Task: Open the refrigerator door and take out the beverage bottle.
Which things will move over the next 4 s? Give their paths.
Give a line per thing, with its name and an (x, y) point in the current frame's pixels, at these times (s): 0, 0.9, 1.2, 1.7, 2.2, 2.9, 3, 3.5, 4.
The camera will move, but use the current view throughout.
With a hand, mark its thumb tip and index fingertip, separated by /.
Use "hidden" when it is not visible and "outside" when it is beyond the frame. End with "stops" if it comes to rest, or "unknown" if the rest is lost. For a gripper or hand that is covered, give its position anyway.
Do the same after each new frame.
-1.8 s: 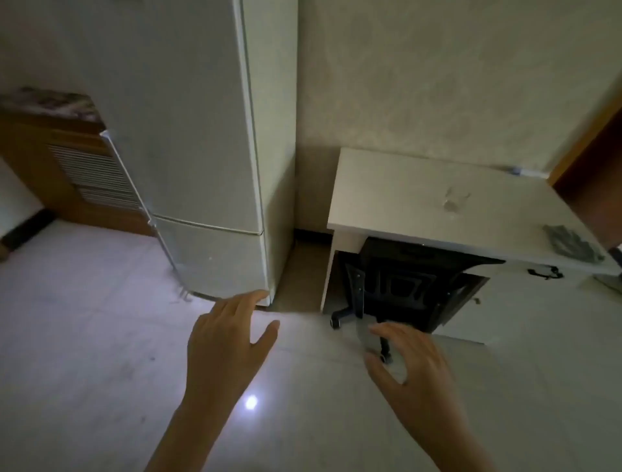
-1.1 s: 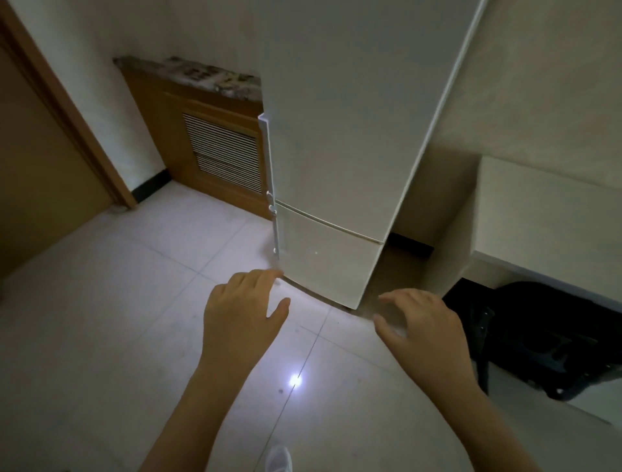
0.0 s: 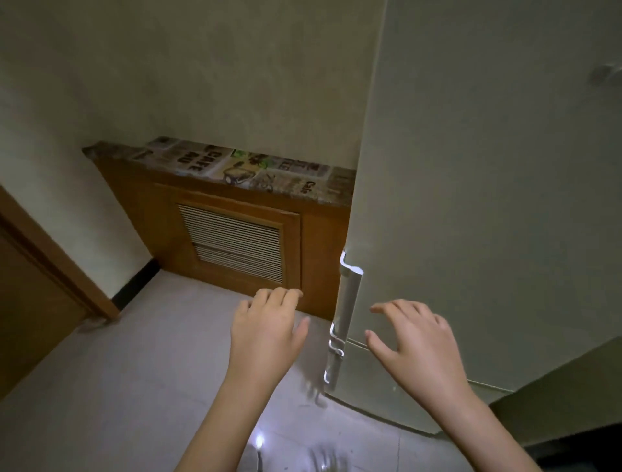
white upper refrigerator door: (481, 195) (481, 195) (510, 181) (503, 190) (535, 247) outside outside outside outside
clear bottle of dark red beverage: hidden hidden hidden hidden (292, 251) (292, 251) (292, 251) (292, 251) outside
left hand: (301, 328)/(294, 304) (332, 210)/(329, 204) (345, 189)/(341, 185) (365, 175)/(364, 132) (355, 209)/(373, 158) outside outside outside outside
right hand: (369, 335)/(374, 316) (336, 256)/(348, 263) (334, 255)/(346, 262) (332, 279)/(335, 279) (337, 323)/(340, 333) outside unknown

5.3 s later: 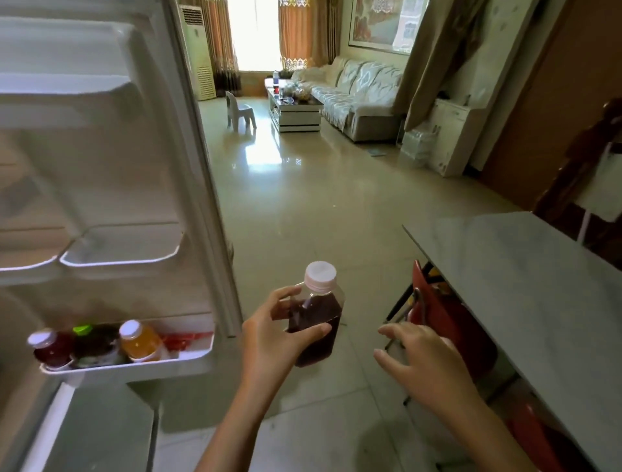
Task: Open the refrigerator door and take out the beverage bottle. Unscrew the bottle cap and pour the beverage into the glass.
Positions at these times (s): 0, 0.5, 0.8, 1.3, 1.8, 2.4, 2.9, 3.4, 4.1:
clear bottle of dark red beverage: (315, 321) (359, 233) (341, 162) (309, 124) (248, 124) (186, 121) (135, 139) (77, 135) (76, 138)
white bottle cap: (321, 275) (365, 197) (346, 133) (310, 105) (242, 108) (178, 107) (123, 126) (70, 120) (61, 124)
left hand: (329, 334)/(305, 291) (346, 273)/(324, 245) (332, 214)/(313, 193) (298, 169)/(281, 157) (245, 150)/(225, 143) (188, 138)/(171, 132) (142, 140)/(122, 138) (91, 142)/(68, 140) (82, 143)/(64, 140)
right hand: (371, 346)/(374, 323) (384, 282)/(383, 270) (361, 218)/(359, 209) (317, 170)/(315, 165) (259, 147)/(255, 144) (197, 131)/(191, 130) (136, 130)/(126, 129) (63, 123)/(65, 129) (59, 131)/(58, 136)

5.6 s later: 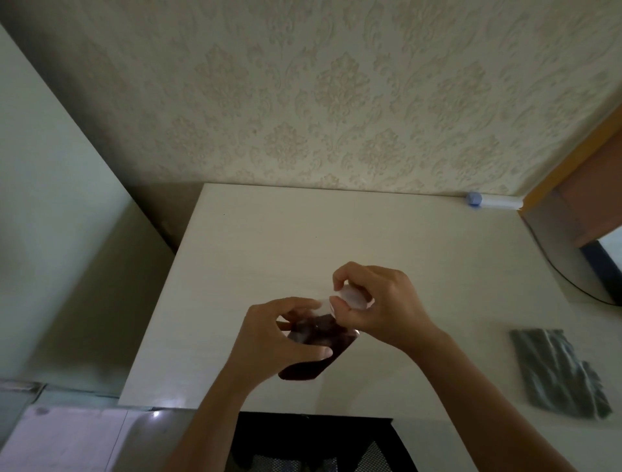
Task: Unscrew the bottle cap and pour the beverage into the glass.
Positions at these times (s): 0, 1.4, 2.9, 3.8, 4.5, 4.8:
clear bottle of dark red beverage: (319, 341) (311, 327) (309, 317) (310, 323) (319, 318) (316, 315)
white bottle cap: (350, 300) (404, 353) hidden hidden hidden hidden
small clear drinking glass: (366, 302) (366, 302) (349, 298) (354, 301) (374, 304) (373, 306)
left hand: (330, 350)/(320, 304) (318, 342)/(308, 302) (322, 324)/(315, 303) (322, 330)/(317, 296) (326, 334)/(315, 302) (319, 332)/(308, 302)
right hand: (331, 298)/(338, 289) (398, 358)/(404, 344) (350, 319)/(342, 280) (343, 318)/(348, 283) (359, 317)/(374, 291) (360, 331)/(374, 295)

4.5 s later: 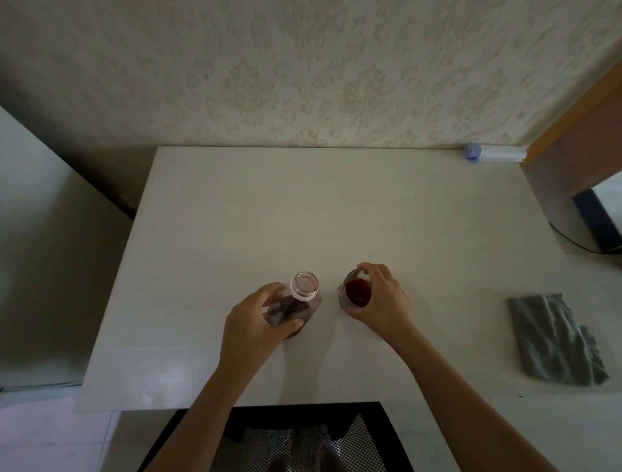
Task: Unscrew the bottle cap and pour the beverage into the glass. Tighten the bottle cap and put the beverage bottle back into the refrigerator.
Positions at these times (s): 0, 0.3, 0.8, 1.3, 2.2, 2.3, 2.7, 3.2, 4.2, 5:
clear bottle of dark red beverage: (294, 307) (291, 303) (290, 303) (288, 305) (287, 307) (286, 308) (286, 309) (287, 311) (284, 312) (279, 322)
white bottle cap: hidden hidden hidden (386, 327) (296, 283) (285, 286) (285, 296) (285, 302) (282, 301) (274, 288)
left hand: (302, 325)/(289, 288) (295, 321)/(280, 288) (293, 322)/(278, 288) (293, 324)/(277, 292) (292, 325)/(278, 295) (292, 324)/(279, 294) (292, 325)/(278, 293) (290, 326)/(277, 294) (288, 327)/(279, 292) (292, 321)/(270, 304)
right hand: (341, 300)/(358, 268) (344, 313)/(359, 272) (341, 327)/(370, 258) (375, 338)/(383, 312) (295, 299)/(300, 279) (282, 304)/(289, 284) (280, 312)/(271, 278) (292, 300)/(261, 301) (280, 312)/(274, 292) (257, 280)/(283, 275)

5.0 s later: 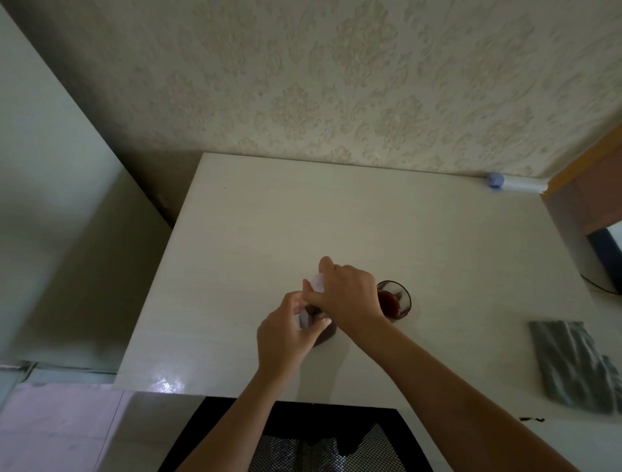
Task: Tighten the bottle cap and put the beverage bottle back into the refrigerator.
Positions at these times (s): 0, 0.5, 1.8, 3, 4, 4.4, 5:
clear bottle of dark red beverage: (316, 319) (309, 311) outside hidden hidden hidden hidden
white bottle cap: (318, 284) (324, 277) outside hidden hidden hidden hidden
left hand: (328, 319)/(308, 302) (330, 313)/(299, 304) outside unknown
right hand: (303, 275)/(326, 274) (307, 270)/(328, 267) outside unknown

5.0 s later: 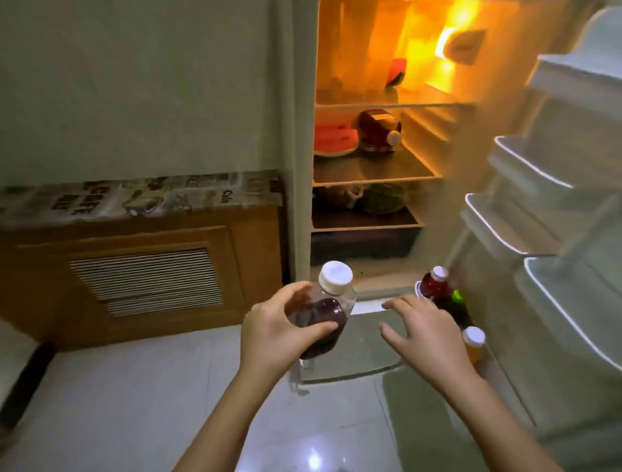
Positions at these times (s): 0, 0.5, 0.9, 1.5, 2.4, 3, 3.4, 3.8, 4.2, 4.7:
white upper refrigerator door: (554, 248) (554, 248) (554, 248) (554, 248) (554, 248) outside (562, 209) (447, 202) (384, 182) (368, 174)
clear bottle of dark red beverage: (322, 317) (388, 243) (478, 210) (604, 241) (605, 271) (605, 271) (605, 271) (605, 271) (605, 271) hidden
white bottle cap: (336, 276) (411, 213) (515, 180) outside outside hidden hidden hidden hidden hidden
left hand: (338, 326)/(313, 286) (397, 251)/(391, 223) (486, 223)/(489, 191) (605, 250)/(609, 233) outside outside (553, 145)/(561, 102) (397, 104)/(419, 80) (329, 82)/(354, 46) (320, 124)/(337, 88)
right hand: (378, 322)/(381, 303) (434, 291)/(444, 280) (521, 281)/(541, 277) (586, 272)/outside outside outside (570, 363)/(599, 372) (390, 284)/(439, 274) (326, 237)/(393, 219) (320, 229)/(345, 200)

